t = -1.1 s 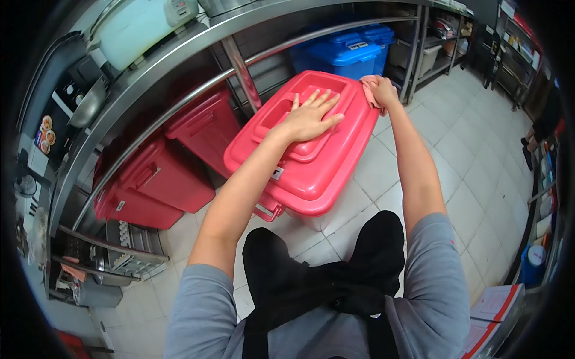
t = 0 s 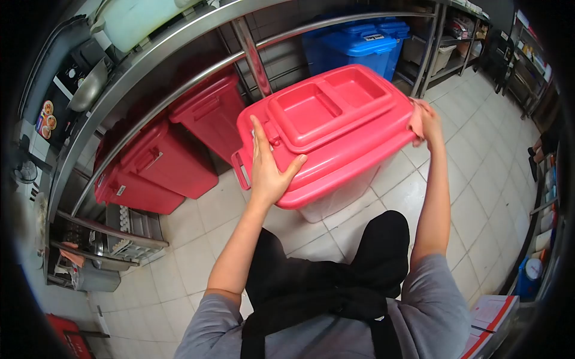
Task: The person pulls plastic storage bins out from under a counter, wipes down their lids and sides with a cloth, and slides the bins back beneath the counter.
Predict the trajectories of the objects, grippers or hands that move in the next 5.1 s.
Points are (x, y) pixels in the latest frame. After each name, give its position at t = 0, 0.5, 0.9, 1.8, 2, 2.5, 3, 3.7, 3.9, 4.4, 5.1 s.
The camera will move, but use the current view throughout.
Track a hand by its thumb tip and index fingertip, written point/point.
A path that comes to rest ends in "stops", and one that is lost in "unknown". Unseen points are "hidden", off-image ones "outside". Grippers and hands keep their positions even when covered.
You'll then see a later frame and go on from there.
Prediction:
red plastic storage bin with lid: (328, 139) (359, 144) (361, 146) (349, 142) (350, 140) (378, 141) (384, 151) (372, 146) (369, 145) (376, 158) (317, 150)
pink cleaning cloth: (417, 122) (454, 164) (429, 195) (313, 179) (304, 166) (403, 208) (360, 222) (369, 212) (409, 184) (424, 180) (353, 205)
left hand: (304, 157)/(250, 117) (334, 147)/(299, 89) (343, 138)/(337, 97) (335, 144)/(338, 113) (334, 144)/(337, 113) (332, 138)/(334, 108) (335, 139)/(334, 107) unknown
right hand: (419, 104)/(414, 101) (463, 150)/(460, 143) (451, 188)/(451, 179) (312, 190)/(312, 184) (302, 170)/(305, 164) (420, 209)/(420, 199) (370, 218)/(371, 214) (373, 211)/(374, 206) (413, 189)/(415, 185) (435, 158)/(424, 157) (360, 195)/(354, 196)

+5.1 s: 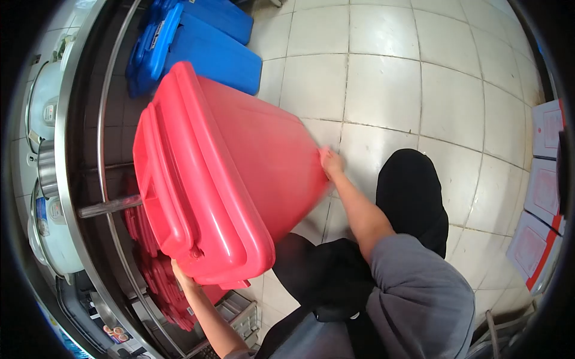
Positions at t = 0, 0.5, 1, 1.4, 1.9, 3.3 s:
red plastic storage bin with lid: (229, 175) (226, 177) (222, 175) (207, 177) (214, 178) (168, 137)
pink cleaning cloth: (324, 157) (308, 131) (246, 130) (273, 200) hidden (216, 143)
left hand: (174, 250)/(179, 241) (172, 253)/(174, 244) (168, 242)/(179, 234) (172, 247)/(188, 236) (195, 262)/(208, 241) (114, 225)/(110, 231)
right hand: (319, 144)/(318, 148) (303, 121)/(302, 128) (238, 113)/(231, 109) (267, 194)/(256, 177) (290, 236)/(286, 221) (208, 143)/(192, 103)

